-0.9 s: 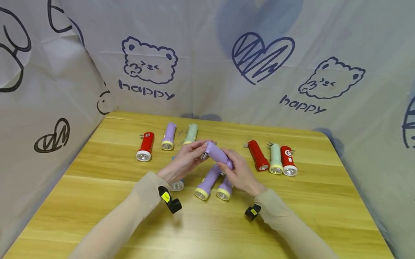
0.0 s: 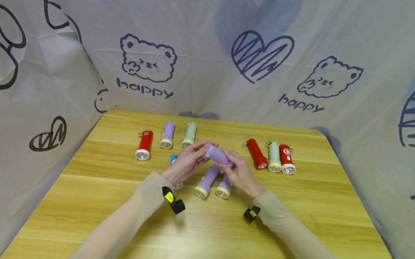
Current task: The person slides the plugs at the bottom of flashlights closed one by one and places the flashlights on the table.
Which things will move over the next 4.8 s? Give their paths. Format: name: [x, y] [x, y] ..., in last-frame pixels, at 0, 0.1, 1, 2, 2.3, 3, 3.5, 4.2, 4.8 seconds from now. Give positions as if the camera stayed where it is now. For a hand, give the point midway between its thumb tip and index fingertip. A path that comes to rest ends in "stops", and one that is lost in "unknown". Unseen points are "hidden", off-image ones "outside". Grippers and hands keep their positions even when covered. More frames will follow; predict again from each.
purple flashlight with yellow rim: [220, 157] [219, 157] [218, 155] [218, 157] [218, 157] [216, 158] [216, 160] [214, 167] [215, 166]
right hand: [216, 156] [216, 156] [215, 155] [214, 155] [214, 156] [213, 158] [213, 161] [213, 173] [213, 172]

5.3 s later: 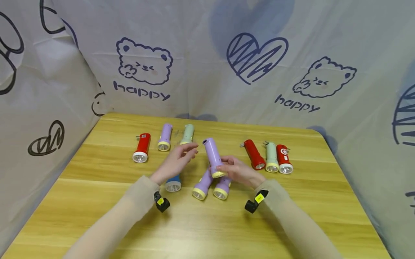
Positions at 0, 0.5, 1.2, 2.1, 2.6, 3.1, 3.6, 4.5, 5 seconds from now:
purple flashlight with yellow rim: [215, 158] [210, 144] [209, 137] stops
left hand: [196, 147] [191, 155] [185, 162] [185, 161] [185, 160] [185, 160] [195, 156] [217, 154] [221, 156]
right hand: [212, 163] [206, 149] [204, 143] [208, 144] [207, 142] [208, 142] [220, 137] [250, 145] [246, 148]

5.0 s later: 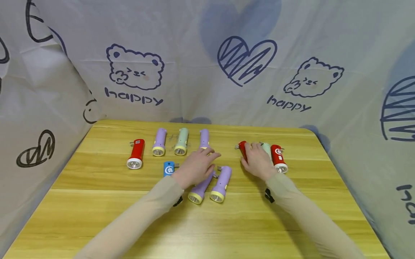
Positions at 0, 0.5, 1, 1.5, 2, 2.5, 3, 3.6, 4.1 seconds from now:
all-red flashlight: [248, 155] [248, 155] [247, 156] [245, 157] [242, 153] [233, 156] [224, 167] [222, 168] [222, 170]
left hand: [216, 159] [217, 160] [219, 161] [217, 159] [209, 154] [203, 145] [208, 149] [211, 155] [212, 157]
right hand: [240, 150] [240, 147] [241, 149] [241, 157] [236, 153] [226, 155] [219, 165] [218, 167] [217, 169]

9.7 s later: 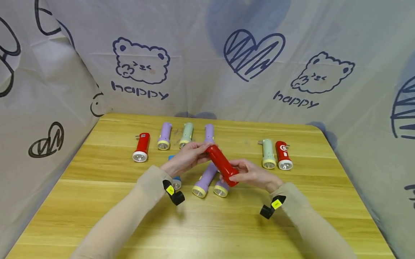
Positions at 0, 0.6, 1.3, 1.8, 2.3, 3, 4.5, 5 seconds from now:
all-red flashlight: [222, 165] [226, 164] [232, 154] [238, 141] [233, 135] [229, 139] stops
left hand: [211, 144] [209, 141] [208, 146] [208, 152] [208, 158] stops
right hand: [222, 170] [224, 169] [228, 160] [232, 144] [227, 137] [225, 140] [227, 141] [230, 140]

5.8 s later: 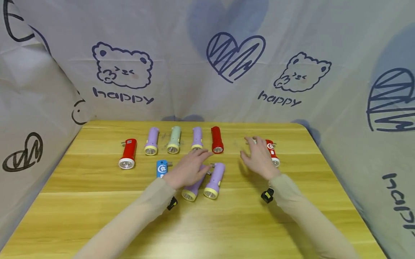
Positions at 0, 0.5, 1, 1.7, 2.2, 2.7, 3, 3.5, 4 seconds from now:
mint green flashlight: [256, 152] [256, 152] [256, 153] [253, 153] [248, 153] [246, 156] [248, 156] [240, 152] [226, 152]
right hand: [240, 144] [248, 150] [251, 151] [245, 146] [241, 148] [243, 154] [243, 156] [236, 153] [222, 152]

